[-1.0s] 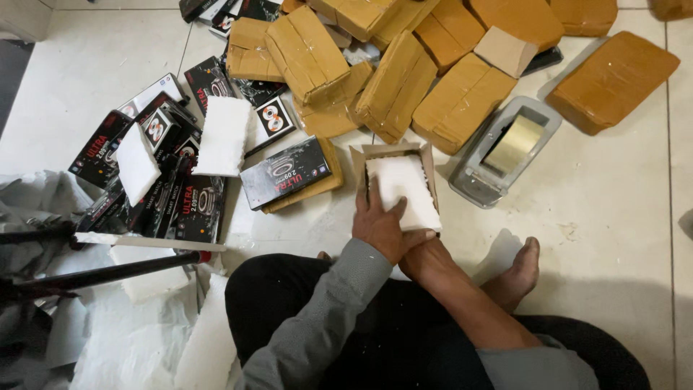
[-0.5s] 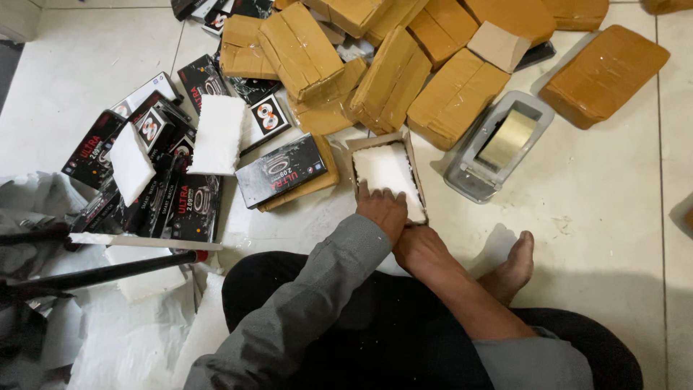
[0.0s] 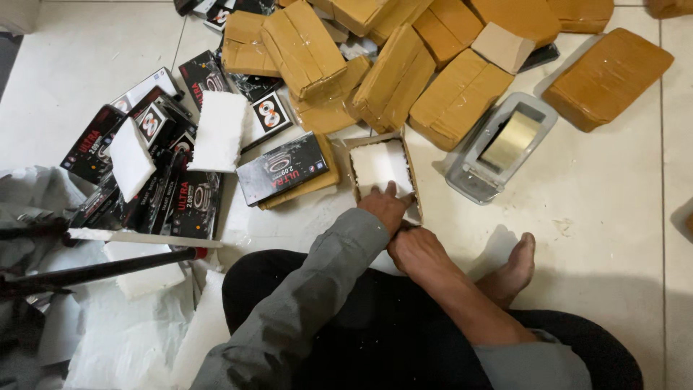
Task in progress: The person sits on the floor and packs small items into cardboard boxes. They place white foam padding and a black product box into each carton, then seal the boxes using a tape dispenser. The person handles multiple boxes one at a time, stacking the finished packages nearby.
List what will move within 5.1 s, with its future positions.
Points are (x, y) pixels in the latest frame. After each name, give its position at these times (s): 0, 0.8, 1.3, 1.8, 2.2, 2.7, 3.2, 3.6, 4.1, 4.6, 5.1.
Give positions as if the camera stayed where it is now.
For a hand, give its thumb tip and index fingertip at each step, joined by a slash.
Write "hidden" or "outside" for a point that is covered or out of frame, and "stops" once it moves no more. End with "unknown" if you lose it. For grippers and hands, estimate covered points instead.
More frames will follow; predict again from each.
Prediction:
open brown cardboard carton: (384, 184) (382, 181) (401, 199) (404, 202) (407, 209) (405, 216) (410, 206) (432, 175) (410, 157) (384, 137) (384, 137)
white foam padding sheet: (382, 178) (380, 176) (401, 196) (402, 198) (406, 203) (414, 166) stops
black ULTRA smartwatch box lid: (281, 168) (281, 168) (281, 168) (281, 168) (281, 168) (281, 168) (290, 156) (370, 155) (417, 166) (426, 166) (423, 181)
white smartwatch box tray: hidden hidden hidden hidden hidden hidden hidden (387, 162) (422, 172) (434, 172) (440, 192)
left hand: (397, 214)/(415, 192) (389, 207)/(385, 168) (394, 212)/(409, 185) (405, 214)/(422, 177) (409, 225)/(430, 185) (352, 178)/(359, 163) (308, 187)/(283, 129) (371, 158)/(399, 155) (392, 142)/(409, 151) (398, 152)/(410, 165) (437, 189)/(435, 160)
right hand: (398, 246)/(403, 251) (399, 252)/(403, 254) (391, 271)/(400, 277) (413, 270)/(414, 261) (429, 235)/(442, 212) (431, 232)/(450, 203) (443, 220)/(458, 191) (444, 186)/(456, 164) (454, 174)/(449, 167) (471, 170)/(464, 159) (448, 181)/(460, 160)

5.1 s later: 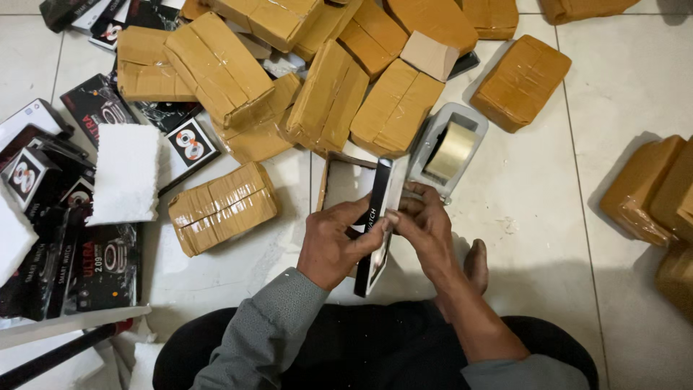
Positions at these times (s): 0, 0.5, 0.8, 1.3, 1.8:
black ULTRA smartwatch box lid: (374, 225) (390, 231) (366, 229) (327, 197) (333, 226)
white smartwatch box tray: (388, 225) (402, 230) (402, 234) (382, 215) (438, 167)
left hand: (386, 226)/(378, 195) (398, 244)/(390, 198) (381, 232)/(364, 174) (325, 191)/(340, 173) (353, 253)/(355, 186)
right hand: (394, 213)/(400, 188) (408, 228)/(415, 182) (434, 207)/(406, 214) (410, 211)/(398, 196) (462, 191)/(459, 172)

